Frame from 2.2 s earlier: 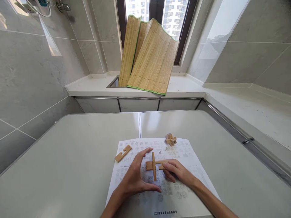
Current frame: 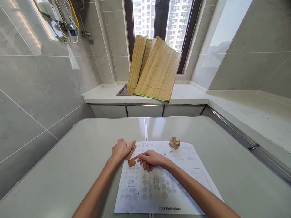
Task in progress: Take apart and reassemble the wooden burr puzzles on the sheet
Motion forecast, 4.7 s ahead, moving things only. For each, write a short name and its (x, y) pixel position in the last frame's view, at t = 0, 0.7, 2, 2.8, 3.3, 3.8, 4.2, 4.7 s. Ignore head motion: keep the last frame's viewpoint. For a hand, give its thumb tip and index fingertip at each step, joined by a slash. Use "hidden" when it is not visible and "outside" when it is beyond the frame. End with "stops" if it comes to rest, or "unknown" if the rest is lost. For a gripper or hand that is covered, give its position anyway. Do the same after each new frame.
brown wooden slat with a notch and dark mark: (135, 160) (134, 156) (135, 154) stops
pale notched wooden block: (175, 144) (175, 144) (175, 144) (159, 157) (162, 160) stops
pale notched wooden block: (175, 143) (175, 143) (175, 143) (158, 157) (160, 161) (157, 158) (152, 152) (153, 152)
pale wooden block with a narrow notch: (175, 144) (175, 144) (175, 144) (159, 158) (161, 161) (158, 159) (154, 154) (154, 155)
left hand: (134, 141)/(126, 145) (125, 146)/(122, 151) (157, 163)/(156, 167) (164, 164)/(160, 150) (169, 168)/(163, 153) (162, 159)/(160, 153) (156, 152)/(156, 150) (157, 154)/(156, 147)
right hand: (139, 157)/(142, 165) (135, 152)/(140, 156) (181, 144)/(183, 144) (163, 158)/(163, 161) (162, 162)/(162, 159) (158, 167)/(161, 150) (162, 165)/(161, 150) (160, 163)/(161, 149)

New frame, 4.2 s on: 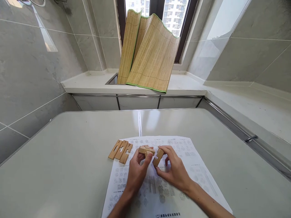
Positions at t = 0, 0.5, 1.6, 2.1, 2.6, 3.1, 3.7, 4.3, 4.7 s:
pale notched wooden block: (158, 157) (157, 158) (158, 159) (158, 159) (159, 164) (159, 166) (154, 166) (114, 179) (114, 177)
pale notched wooden block: (146, 151) (147, 150) (143, 153) (154, 160) (155, 164) (155, 167) (149, 167) (109, 183) (110, 182)
pale wooden block with a narrow notch: (148, 153) (149, 153) (165, 158) (163, 160) (164, 163) (164, 165) (158, 164) (118, 174) (119, 171)
left hand: (152, 152)/(151, 148) (153, 154)/(151, 145) (145, 160)/(145, 144) (157, 173)/(156, 153) (161, 176)/(159, 154) (163, 178)/(160, 154) (157, 175)/(154, 154) (120, 183)/(110, 169) (120, 180)/(111, 168)
right hand: (158, 165)/(157, 149) (155, 164)/(156, 147) (168, 147)/(171, 158) (163, 149)/(164, 156) (161, 151)/(160, 155) (162, 150)/(160, 154) (162, 151)/(160, 155) (162, 154)/(161, 158) (162, 155)/(161, 158)

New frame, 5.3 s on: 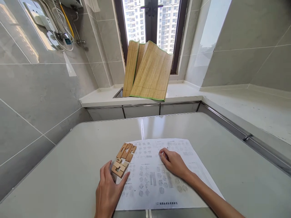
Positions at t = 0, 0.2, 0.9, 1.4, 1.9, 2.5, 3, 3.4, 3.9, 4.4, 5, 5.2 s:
brown wooden slat with a side notch: (126, 151) (126, 151) (126, 151) (129, 149) (165, 170) (170, 167) stops
brown wooden slat with a closed slot: (122, 151) (122, 151) (122, 151) (125, 145) (158, 167) (158, 169) (156, 164) (153, 161) (152, 163) (156, 169) (161, 173) (160, 172)
brown wooden slat with a notch and dark mark: (131, 153) (131, 153) (131, 153) (132, 151) (168, 181) (170, 182) (175, 177) (168, 171) (161, 173) (159, 173) (158, 169) (156, 168)
left hand: (126, 170)/(112, 161) (121, 179)/(108, 169) (122, 166)/(118, 159) (131, 155)/(124, 147) (160, 177)/(157, 163) (157, 170)/(156, 174) (155, 163)/(157, 165) (152, 164)/(154, 162) (150, 168)/(152, 161) (153, 179)/(157, 165) (155, 181)/(160, 169) (155, 180)/(160, 169)
right hand: (161, 154)/(161, 157) (169, 167)/(168, 171) (185, 181)/(184, 184) (186, 178)/(183, 182) (186, 177)/(184, 180) (164, 188)/(174, 170) (177, 185)/(177, 164) (174, 177)/(167, 167) (165, 176)/(157, 181) (162, 177)/(157, 185) (160, 175)/(154, 180) (158, 174)/(153, 177)

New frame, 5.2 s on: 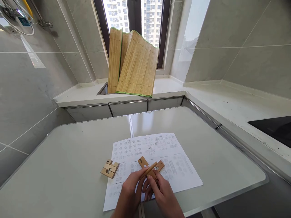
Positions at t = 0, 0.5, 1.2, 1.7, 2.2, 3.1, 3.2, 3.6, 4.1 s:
brown wooden slat with a side notch: (159, 168) (159, 168) (159, 168) (150, 174) (150, 171) (151, 156) (150, 157) (152, 160) (143, 159)
brown wooden slat with a closed slot: (150, 170) (150, 172) (148, 169) (141, 157) (141, 157) (142, 160) (142, 160) (142, 159) (139, 160)
brown wooden slat with a notch and dark mark: (146, 167) (145, 168) (146, 165) (139, 156) (139, 157) stops
left hand: (145, 179)/(149, 168) (144, 181)/(149, 170) (141, 177)/(136, 161) (138, 152)/(143, 154) (138, 153)/(143, 154) (138, 153)/(140, 159) (138, 153)/(140, 158) stops
right hand: (148, 173)/(143, 176) (147, 176)/(142, 179) (148, 172)/(144, 175) (154, 170)/(156, 163) (153, 175)/(159, 160) (157, 152)/(157, 163) (157, 153)/(157, 163) (156, 155)/(157, 164) (148, 154)/(149, 152)

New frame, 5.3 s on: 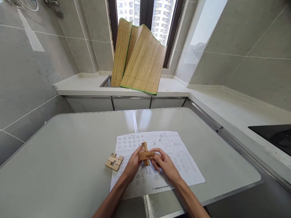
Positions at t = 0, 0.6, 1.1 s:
brown wooden slat with a closed slot: (150, 154) (153, 152) (156, 152)
brown wooden slat with a notch and dark mark: (145, 153) (147, 149) (151, 151)
left hand: (145, 147)/(148, 153) (154, 158)/(149, 140) (155, 158)/(151, 143)

